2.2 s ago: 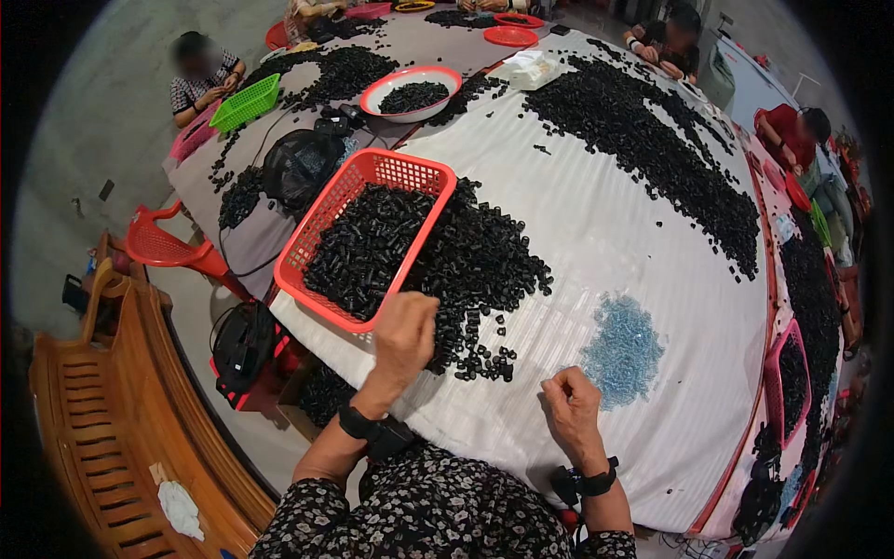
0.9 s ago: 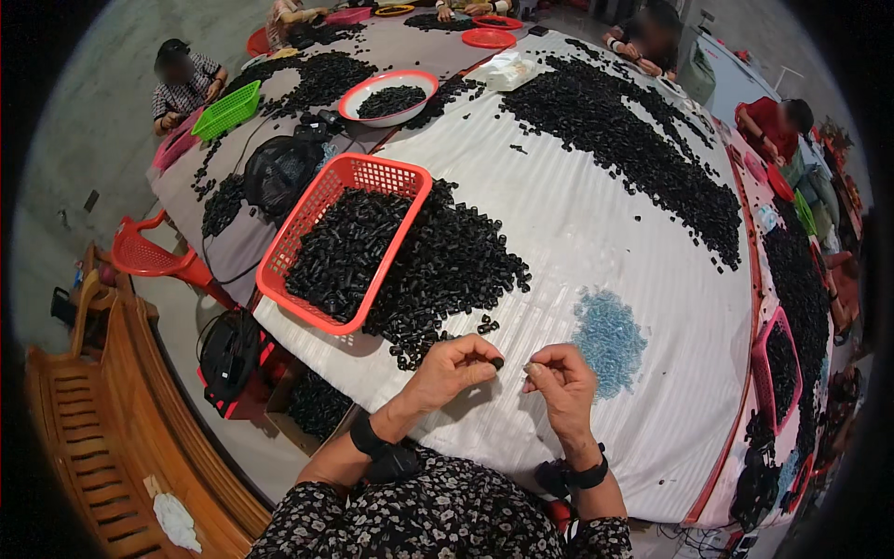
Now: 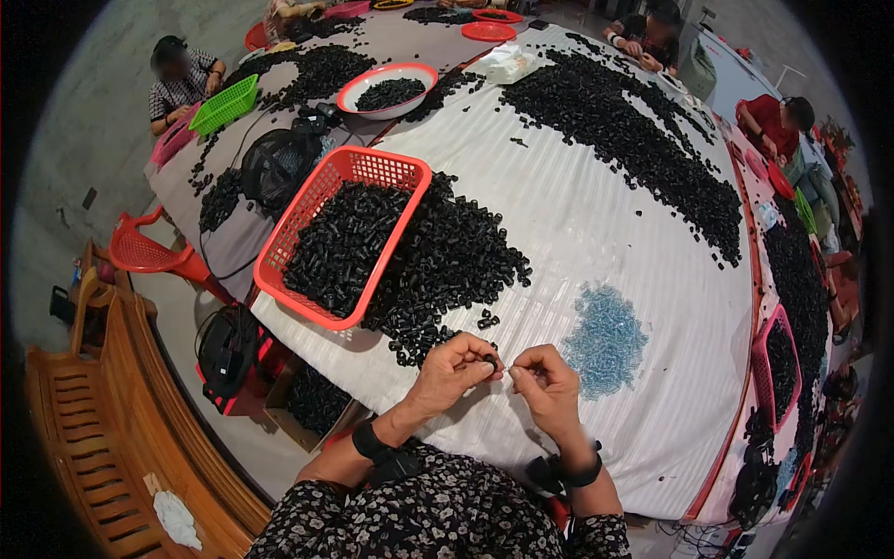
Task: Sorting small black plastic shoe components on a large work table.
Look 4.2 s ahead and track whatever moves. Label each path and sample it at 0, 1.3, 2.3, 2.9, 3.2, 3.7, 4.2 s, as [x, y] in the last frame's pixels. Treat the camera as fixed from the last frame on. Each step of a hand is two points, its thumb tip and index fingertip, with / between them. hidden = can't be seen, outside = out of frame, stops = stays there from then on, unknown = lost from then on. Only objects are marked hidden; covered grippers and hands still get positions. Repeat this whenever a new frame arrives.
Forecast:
small black plastic shell: [492, 362] [493, 404] [486, 417] [480, 380] [481, 378] [488, 387] hidden
small black plastic cap: hidden hidden [487, 344] [501, 360] [498, 372] [492, 386] hidden
left hand: [492, 364]/[496, 356] [488, 404]/[491, 403] [481, 414]/[487, 416] [474, 382]/[482, 378] [474, 377]/[481, 372] [482, 386]/[488, 382] [485, 384]/[482, 385]
right hand: [515, 371]/[518, 368] [498, 408]/[502, 405] [498, 350]/[498, 345] [509, 364]/[506, 353] [505, 373]/[500, 366] [496, 386]/[499, 379] [491, 390]/[490, 376]

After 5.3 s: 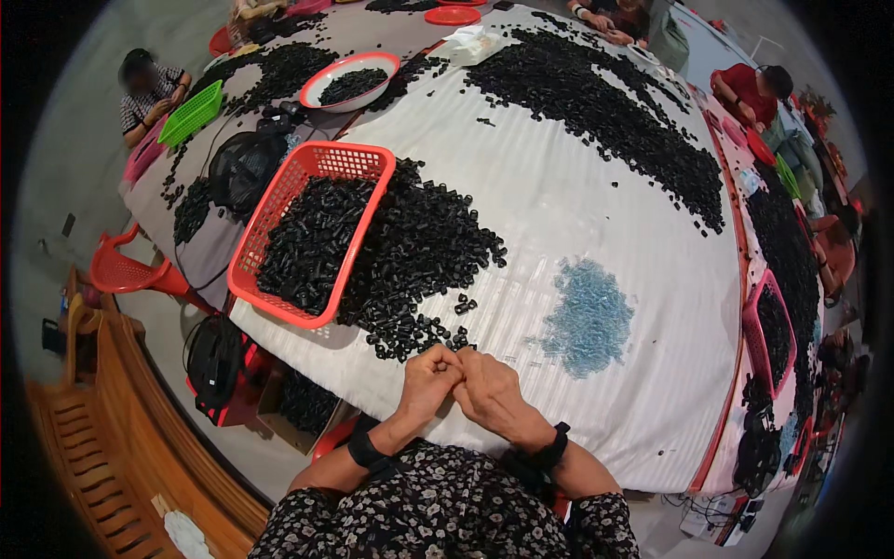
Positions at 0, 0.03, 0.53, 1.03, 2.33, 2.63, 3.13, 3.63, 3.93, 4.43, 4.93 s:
small black plastic shell: hidden hidden hidden hidden [465, 337] [475, 353] [473, 357] [469, 353] [476, 361] [476, 373] [476, 401]
tiny translucent blue insert: hidden hidden hidden hidden [504, 353] [495, 351] [482, 354] [488, 357] [484, 358] hidden hidden
left hand: [461, 369]/[461, 368] [461, 368]/[462, 366] [382, 297]/[378, 283] [326, 268]/[308, 266] [461, 342]/[465, 332] [471, 354]/[475, 345] [474, 364]/[472, 352] [468, 357]/[472, 349] [473, 364]/[475, 357] [473, 376]/[473, 368] [470, 400]/[475, 397]
right hand: [461, 379]/[462, 360] [461, 378]/[462, 360] [528, 353]/[527, 350] [512, 356]/[508, 337] [508, 357]/[508, 352] [499, 352]/[499, 344] [492, 363]/[488, 353] [493, 359]/[493, 357] [491, 359]/[490, 353] [481, 377]/[486, 372] [474, 408]/[488, 411]

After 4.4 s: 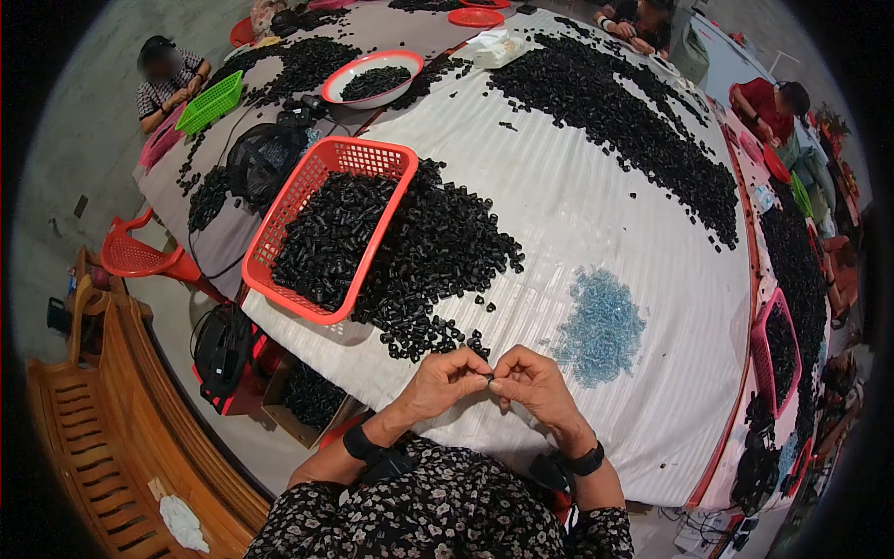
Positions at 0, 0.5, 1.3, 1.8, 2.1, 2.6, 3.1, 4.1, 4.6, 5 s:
small black plastic shell: [489, 377] [487, 405] [480, 400] [458, 363] [463, 364] [472, 373] hidden hidden [467, 359] [357, 291]
small black plastic cap: [490, 306] [490, 306] [490, 308] [480, 332] [468, 357] [474, 372] hidden hidden hidden hidden
left hand: [486, 380]/[486, 372] [481, 404]/[487, 401] [473, 397]/[479, 396] [450, 364]/[456, 360] [457, 364]/[463, 359] [466, 374]/[468, 371] [473, 373]/[468, 374] [467, 366]/[471, 365] [463, 363]/[468, 350] [370, 298]/[355, 283]
right hand: [494, 381]/[499, 377] [485, 412]/[498, 415] [500, 308]/[504, 307] [490, 334]/[491, 327] [481, 362]/[478, 356] [484, 372]/[479, 366] [478, 382]/[477, 364] [469, 384]/[471, 365] [533, 366]/[537, 359] [525, 367]/[526, 365]

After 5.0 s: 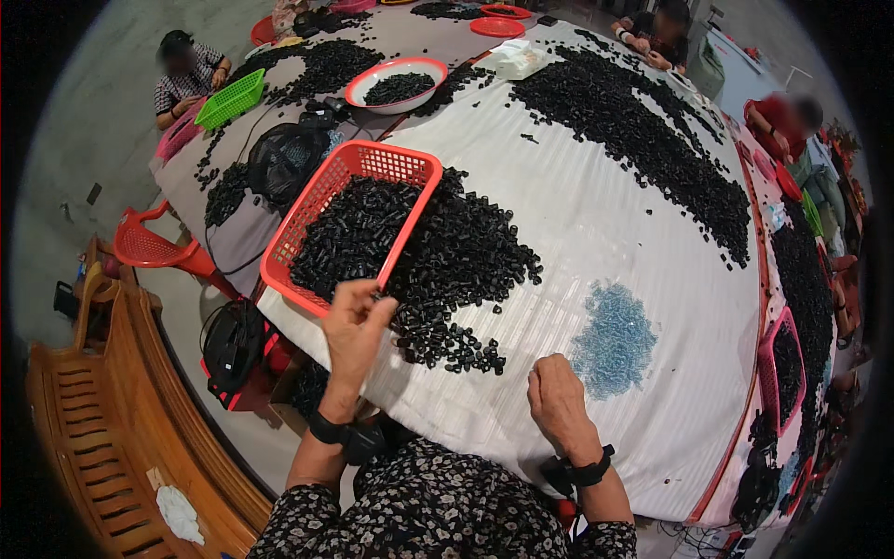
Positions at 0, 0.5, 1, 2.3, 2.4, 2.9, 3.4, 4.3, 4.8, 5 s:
small black plastic shell: hidden hidden hidden [449, 326] [450, 322] [498, 371] [503, 384] [498, 392] [486, 391] [481, 390]
tiny translucent blue insert: hidden hidden hidden hidden hidden [527, 371] [510, 387] hidden hidden hidden
left hand: [390, 302]/[376, 287] [344, 268]/[322, 256] [429, 361]/[413, 345] [450, 328]/[447, 320] [447, 325]/[443, 320] [491, 371]/[497, 366] [496, 384]/[499, 381] [491, 390]/[496, 390] [481, 396]/[482, 395] [476, 388]/[479, 387]
right hand: [538, 376]/[540, 375] [520, 376]/[524, 369] [520, 376]/[526, 370] [523, 370]/[527, 364] [524, 371]/[529, 363] [530, 372]/[535, 365] [513, 388]/[515, 382] [505, 396]/[508, 390] [489, 400]/[501, 397] [485, 389]/[492, 391]

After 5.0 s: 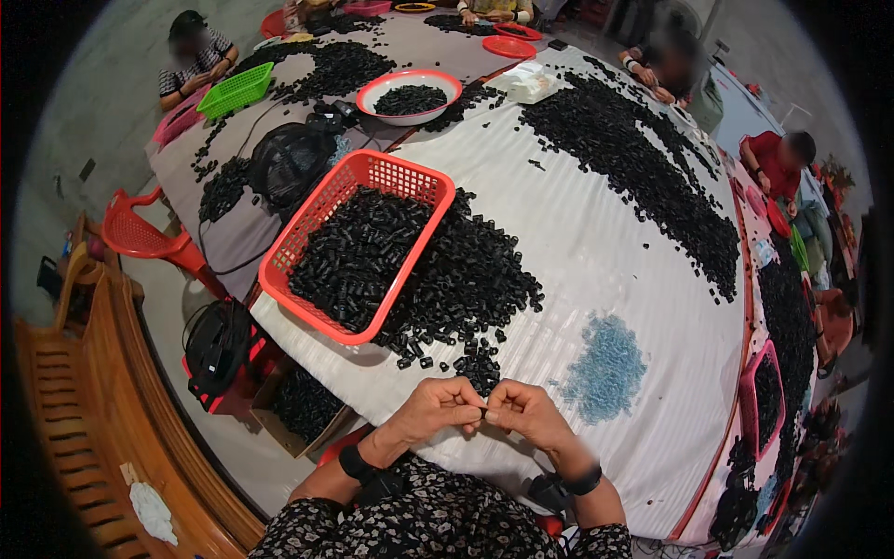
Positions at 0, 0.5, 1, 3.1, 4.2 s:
right hand: [487, 413]/[494, 414] [489, 338]/[492, 336] [493, 338]/[491, 332] [491, 409]/[496, 400] [493, 405]/[492, 400]

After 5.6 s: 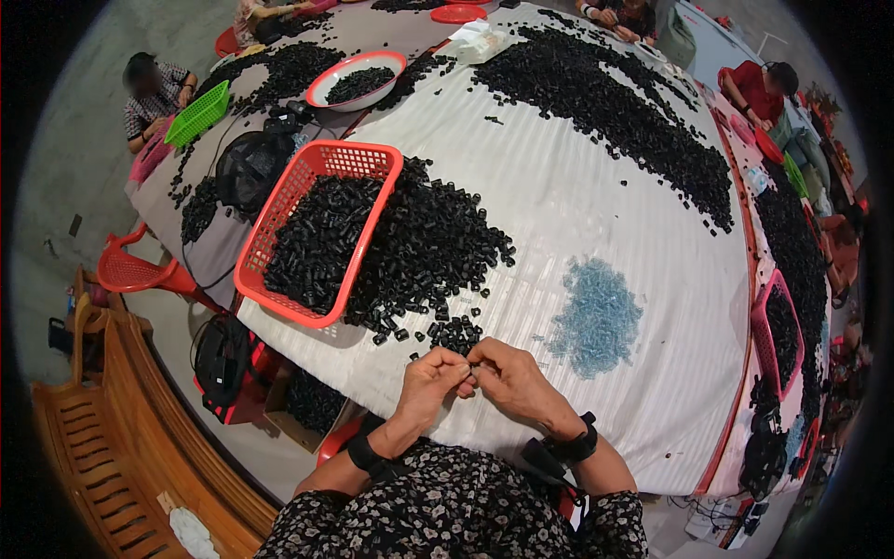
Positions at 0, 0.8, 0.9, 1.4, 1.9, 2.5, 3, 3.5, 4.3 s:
right hand: [478, 367]/[481, 364] [485, 382]/[481, 376] [485, 384]/[481, 380] [485, 381]/[482, 378] [486, 380]/[487, 378] [471, 387]/[473, 375] [466, 379]/[467, 370] [467, 373]/[464, 352] [465, 375]/[468, 344]

